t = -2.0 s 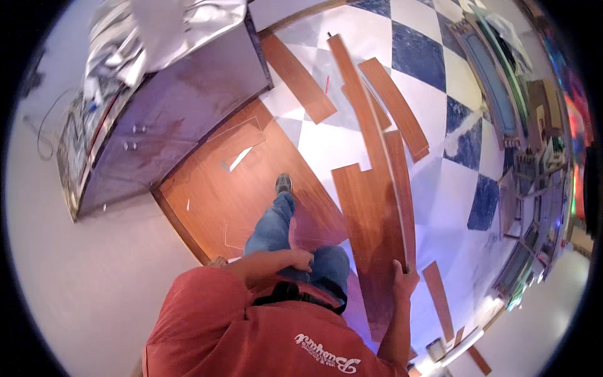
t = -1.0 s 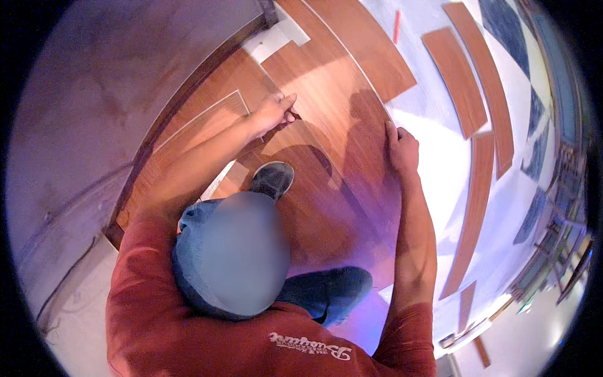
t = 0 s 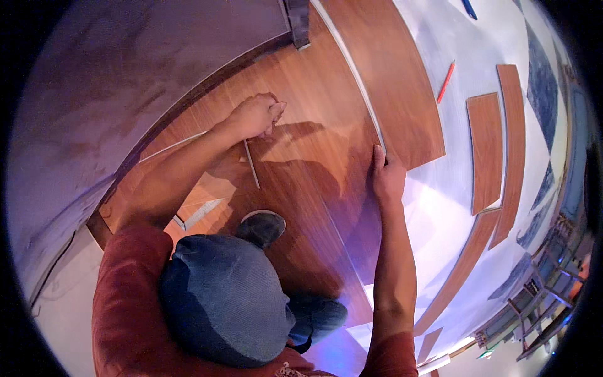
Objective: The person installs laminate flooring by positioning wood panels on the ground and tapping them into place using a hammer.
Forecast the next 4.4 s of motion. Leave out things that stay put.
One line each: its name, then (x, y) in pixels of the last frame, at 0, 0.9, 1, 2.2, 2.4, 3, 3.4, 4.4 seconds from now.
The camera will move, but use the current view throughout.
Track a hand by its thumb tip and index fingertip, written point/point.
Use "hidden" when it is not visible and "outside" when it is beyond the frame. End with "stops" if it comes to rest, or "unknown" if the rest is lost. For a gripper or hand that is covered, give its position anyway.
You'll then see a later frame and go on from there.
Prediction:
long notched laminate plank: (320, 118) (337, 134) (337, 134) (332, 142) (333, 140) (311, 129) (316, 126) (313, 117)
left hand: (283, 105)/(273, 121) (323, 112)/(322, 104) (333, 112)/(335, 104) (351, 106)/(365, 95) (348, 103)/(362, 91) (358, 117)/(369, 105) (361, 112)/(366, 106) (318, 94)/(329, 83)
right hand: (377, 147)/(381, 164) (369, 150)/(384, 155) (369, 151)/(385, 155) (388, 243)/(402, 237) (388, 245)/(404, 239) (388, 239)/(405, 236) (386, 254)/(387, 258) (358, 235)/(371, 216)

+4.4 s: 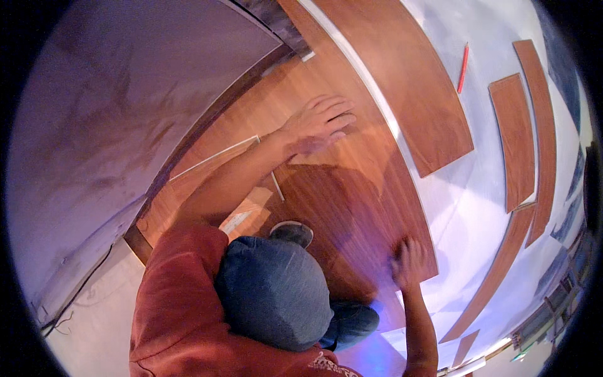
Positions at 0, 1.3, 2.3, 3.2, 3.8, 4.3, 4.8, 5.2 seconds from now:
long notched laminate plank: (341, 146) (358, 149) (336, 139) stops
medium-length laminate plank: (396, 52) (396, 52) (396, 52) (372, 20) (380, 23) (359, 31) (357, 24) (363, 30)
left hand: (341, 132)/(351, 120) (324, 171)/(337, 157) (285, 151)/(288, 141) (359, 99)/(366, 83) (359, 102)/(368, 87) (356, 107)/(362, 96) (359, 105)/(365, 98) (346, 97)/(355, 91)
right hand: (390, 262)/(403, 244) (377, 230)/(381, 210) (400, 216)/(420, 211) (419, 74)/(441, 70) (458, 62)/(461, 75) (429, 68)/(431, 79) (422, 54)/(428, 69) (423, 53)/(429, 70)

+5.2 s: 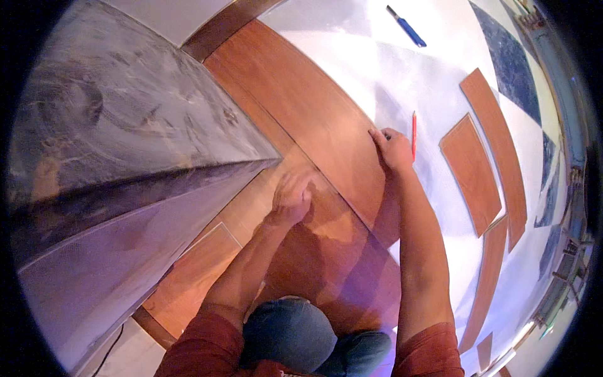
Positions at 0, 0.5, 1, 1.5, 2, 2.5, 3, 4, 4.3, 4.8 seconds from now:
medium-length laminate plank: (318, 118) (305, 115) (317, 123) (336, 132) (327, 133) (330, 134) (326, 133) (320, 121) (325, 129) (319, 118)
left hand: (311, 189)/(318, 183) (308, 188)/(315, 170) (310, 190)/(320, 174) (307, 188)/(319, 173) (307, 187)/(316, 171) (307, 187)/(316, 171) (309, 188)/(317, 171) (311, 191)/(319, 172) (309, 190)/(315, 173) (301, 183)/(306, 166)
right hand: (373, 130)/(381, 142) (375, 136)/(382, 140) (380, 145)/(390, 147) (386, 145)/(394, 147) (383, 143)/(390, 145) (381, 138)/(390, 140) (382, 139)/(388, 141) (382, 142)/(390, 148) (377, 140)/(385, 143) (380, 146)/(389, 147)

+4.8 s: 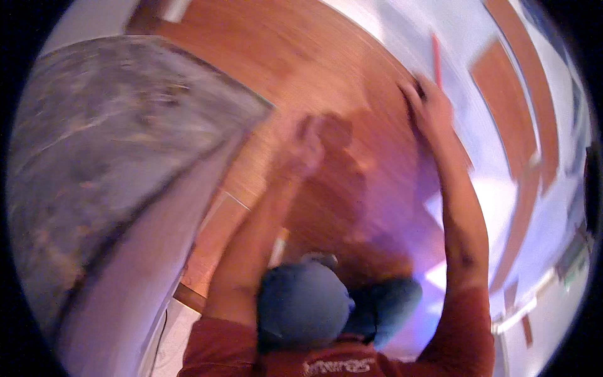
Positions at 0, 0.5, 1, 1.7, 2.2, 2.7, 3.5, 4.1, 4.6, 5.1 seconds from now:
medium-length laminate plank: (325, 61) (321, 62) (315, 62) (316, 64) (314, 63) (314, 67) (316, 72) (322, 82) (325, 78) (331, 76)
left hand: (317, 141)/(319, 120) (330, 149)/(336, 128) (330, 150)/(335, 129) (330, 146)/(336, 129) (331, 149)/(336, 132) (331, 151)/(336, 132) (339, 133)/(338, 119) (349, 137)/(346, 121) stops
right hand: (405, 89)/(416, 88) (398, 81)/(412, 72) (396, 80)/(407, 71) (397, 83)/(408, 70) (396, 87)/(407, 73) (398, 91)/(407, 77) (387, 74)/(394, 59) outside outside outside

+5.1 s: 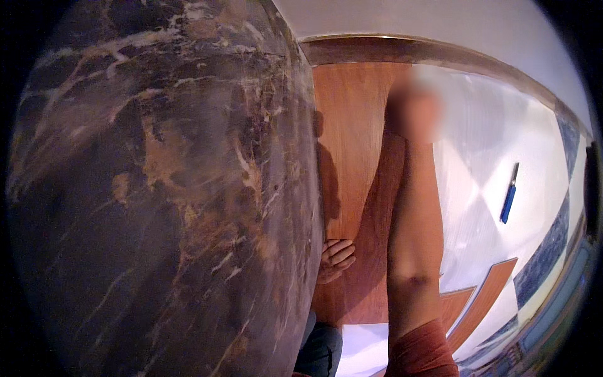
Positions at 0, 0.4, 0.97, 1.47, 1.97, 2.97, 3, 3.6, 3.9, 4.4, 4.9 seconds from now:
medium-length laminate plank: (366, 184) (369, 182) (359, 181) (341, 181) (341, 181) (352, 207) (352, 208) (371, 218) (361, 204) stops
left hand: (344, 264)/(353, 259) (346, 264)/(355, 258) (344, 261)/(354, 254) (336, 254)/(348, 250) (334, 243)/(349, 241) (342, 249)/(356, 242) (342, 249)/(356, 243) (337, 253)/(350, 249) stops
right hand: (413, 87)/(421, 88) (415, 92)/(425, 92) (394, 100)/(407, 99) (356, 284)/(371, 272) (341, 297)/(356, 284) (400, 295)/(399, 298) (400, 295)/(399, 298) (367, 314)/(382, 308) (355, 299)/(364, 288) (352, 306)/(359, 296) (356, 302)/(363, 293)

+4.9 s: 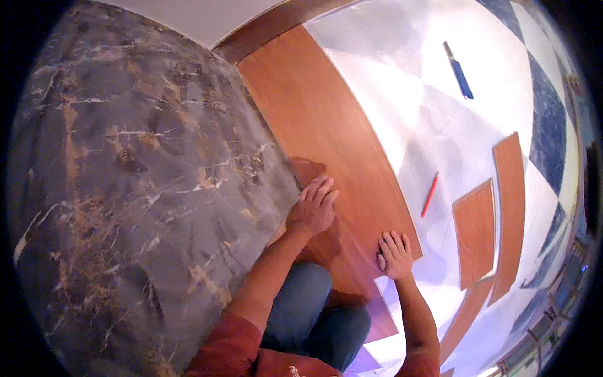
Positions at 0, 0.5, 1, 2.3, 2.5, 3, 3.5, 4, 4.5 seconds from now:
short laminate plank: (474, 234) (474, 234) (468, 227) (466, 228) (467, 229) (476, 238) (480, 227) (458, 189) (382, 72)
left hand: (331, 203)/(335, 191) (316, 194)/(322, 181) (319, 198)/(325, 183) (410, 215)/(416, 204) (451, 216)/(456, 202) (446, 204)/(445, 191) (456, 189)/(447, 185) (394, 103)/(396, 109) (330, 99)/(318, 80)
right hand: (380, 255)/(382, 242) (393, 248)/(401, 236) (461, 267)/(456, 264) (459, 270)/(459, 275) (456, 269)/(457, 277) (452, 274)/(457, 280) (450, 272)/(461, 273) (480, 216)/(480, 220) (424, 84)/(429, 82)

